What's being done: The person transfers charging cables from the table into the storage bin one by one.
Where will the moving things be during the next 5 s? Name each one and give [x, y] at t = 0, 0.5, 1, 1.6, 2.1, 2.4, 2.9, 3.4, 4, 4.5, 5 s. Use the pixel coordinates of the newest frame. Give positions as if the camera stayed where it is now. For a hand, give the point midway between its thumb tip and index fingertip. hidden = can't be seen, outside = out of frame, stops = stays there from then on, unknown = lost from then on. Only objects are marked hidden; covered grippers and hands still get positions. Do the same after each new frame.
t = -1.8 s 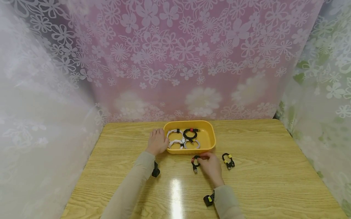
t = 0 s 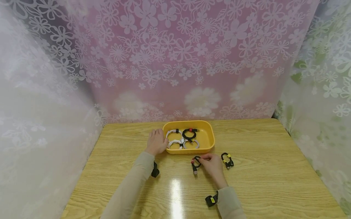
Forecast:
small black cable with red tie: [196, 164] [197, 162] [198, 158] [201, 152] [203, 145] [204, 142] [204, 139] [204, 138] [203, 145] stops
right hand: [203, 159] [204, 157] [206, 153] [208, 147] [211, 141] [211, 138] [211, 134] [210, 134] [208, 141] [207, 143] [207, 140]

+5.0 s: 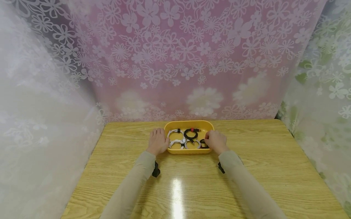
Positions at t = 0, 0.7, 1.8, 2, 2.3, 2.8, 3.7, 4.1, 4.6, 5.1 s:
right hand: [209, 140] [210, 140] [213, 137] [215, 137] [220, 139] [230, 147] [236, 158] [235, 160] stops

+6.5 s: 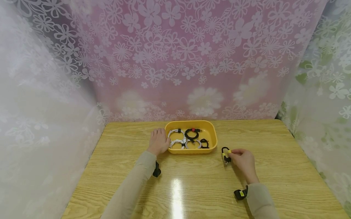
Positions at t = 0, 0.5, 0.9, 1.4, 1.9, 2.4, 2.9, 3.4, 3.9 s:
black cable with yellow ties: [226, 155] [225, 151] [224, 147] [218, 139] [212, 133] [209, 130] [206, 130] [204, 131] [203, 132]
right hand: [233, 153] [232, 149] [231, 144] [225, 136] [219, 131] [215, 128] [212, 128] stops

